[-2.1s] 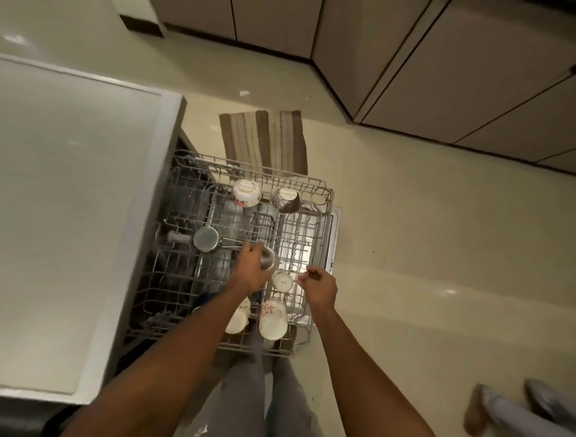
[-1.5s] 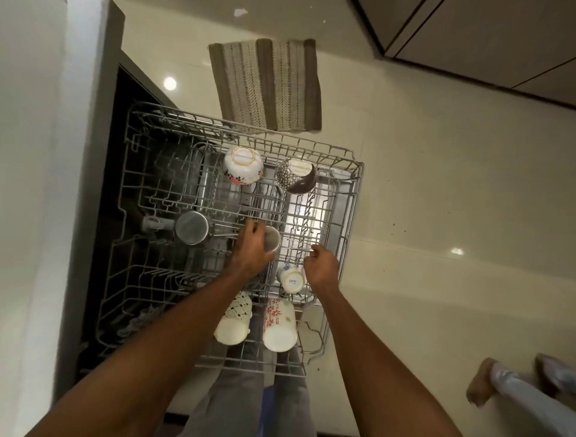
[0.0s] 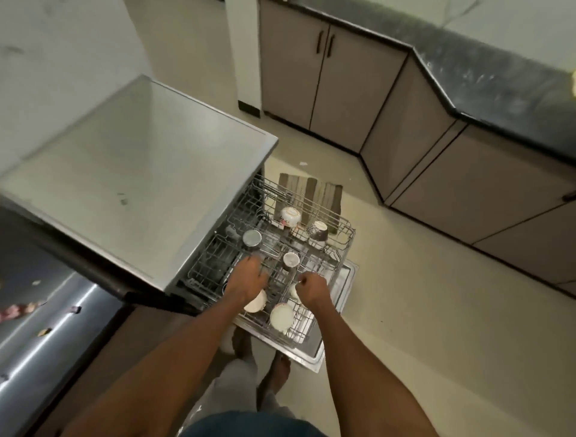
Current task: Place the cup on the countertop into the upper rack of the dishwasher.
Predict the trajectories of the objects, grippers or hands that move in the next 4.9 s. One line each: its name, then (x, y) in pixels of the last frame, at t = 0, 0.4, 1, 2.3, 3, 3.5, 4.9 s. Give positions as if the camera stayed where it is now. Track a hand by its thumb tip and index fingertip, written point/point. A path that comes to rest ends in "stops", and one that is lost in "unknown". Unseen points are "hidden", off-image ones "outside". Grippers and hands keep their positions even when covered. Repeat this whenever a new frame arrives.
left hand: (264, 270)/(260, 262) (209, 283)/(208, 279) (46, 371)/(54, 375) outside outside outside outside
right hand: (303, 286)/(298, 286) (247, 269)/(244, 269) (106, 338)/(105, 339) outside outside outside outside

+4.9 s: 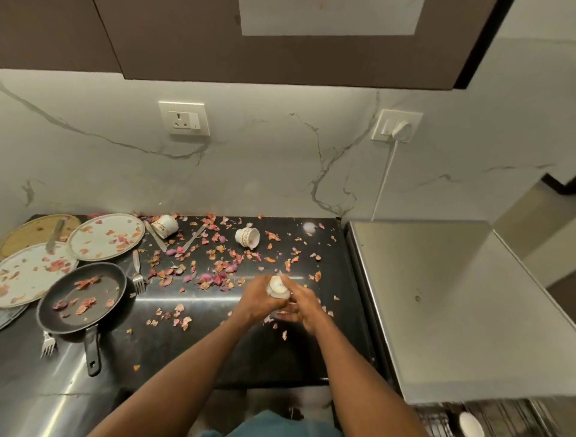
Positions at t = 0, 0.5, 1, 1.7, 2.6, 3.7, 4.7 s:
white teacup with handle: (278, 287) (321, 373) (373, 430) outside outside outside outside
left hand: (289, 301)/(281, 285) (329, 390)/(324, 365) (381, 426)/(371, 426) outside outside outside outside
right hand: (280, 278)/(277, 288) (321, 368)/(321, 375) (377, 425)/(370, 425) outside outside outside outside

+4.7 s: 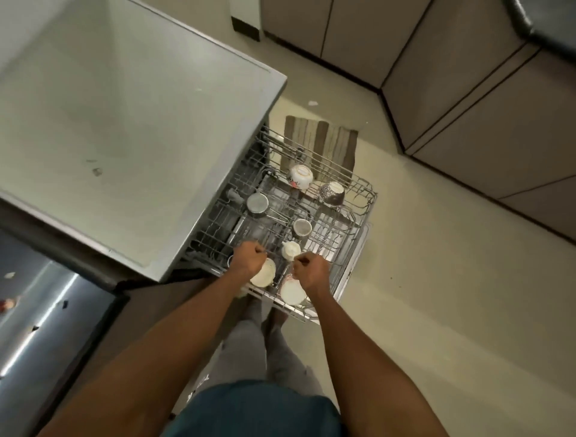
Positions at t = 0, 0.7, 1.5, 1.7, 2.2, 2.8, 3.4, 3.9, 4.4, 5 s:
left hand: (261, 255)/(264, 256) (115, 327)/(127, 324) outside outside outside outside outside outside outside outside
right hand: (295, 266)/(292, 263) (181, 283)/(197, 294) outside outside outside outside outside outside outside outside

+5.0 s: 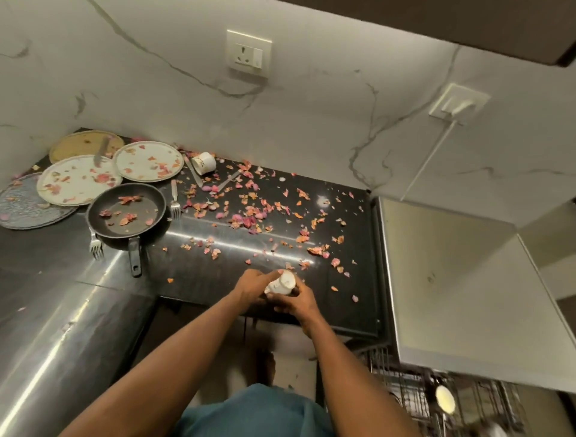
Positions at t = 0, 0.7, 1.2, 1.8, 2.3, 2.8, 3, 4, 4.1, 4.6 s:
white footed teacup: (282, 284) (341, 351) (420, 409) outside (436, 435) (416, 428) (413, 424) (425, 436) stops
left hand: (280, 272)/(274, 288) (349, 346)/(344, 348) (429, 410)/(430, 409) outside outside outside/(423, 420) outside/(422, 414) (448, 424)/(438, 418) (456, 421)/(447, 417) (465, 426)/(458, 429)
right hand: (269, 299)/(279, 276) (349, 355)/(341, 354) (432, 424)/(425, 413) outside outside outside outside/(435, 436) outside outside outside

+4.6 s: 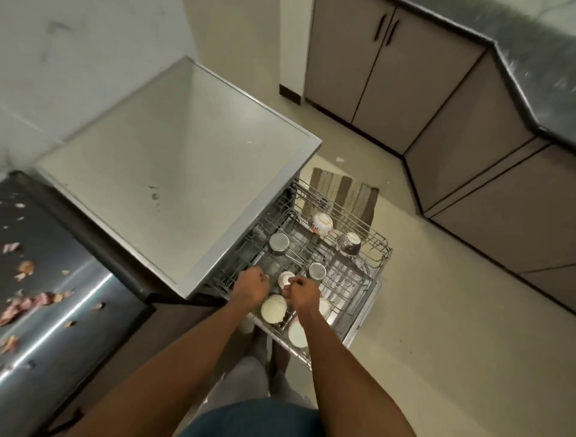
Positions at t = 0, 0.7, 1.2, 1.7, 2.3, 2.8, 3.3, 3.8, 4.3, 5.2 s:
left hand: (265, 275)/(263, 283) (112, 349)/(119, 359) outside outside outside outside outside outside outside outside
right hand: (292, 289)/(286, 284) (158, 311)/(153, 329) outside outside outside outside outside outside outside outside

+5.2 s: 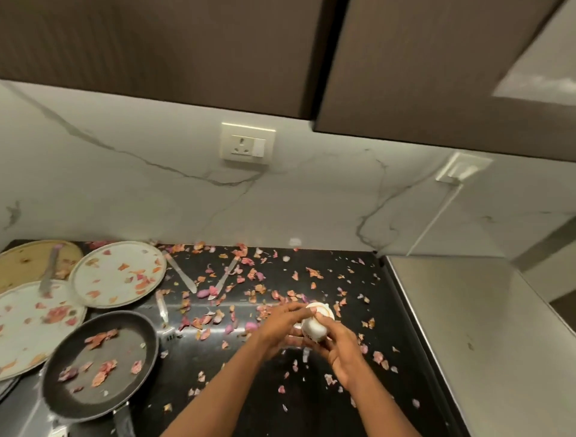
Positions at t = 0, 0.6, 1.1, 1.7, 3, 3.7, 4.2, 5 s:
white cup with gold print: (317, 321) outside outside outside outside outside outside outside
left hand: (316, 313)/(317, 312) outside outside outside outside outside outside outside
right hand: (316, 320)/(314, 317) outside outside outside outside outside outside outside

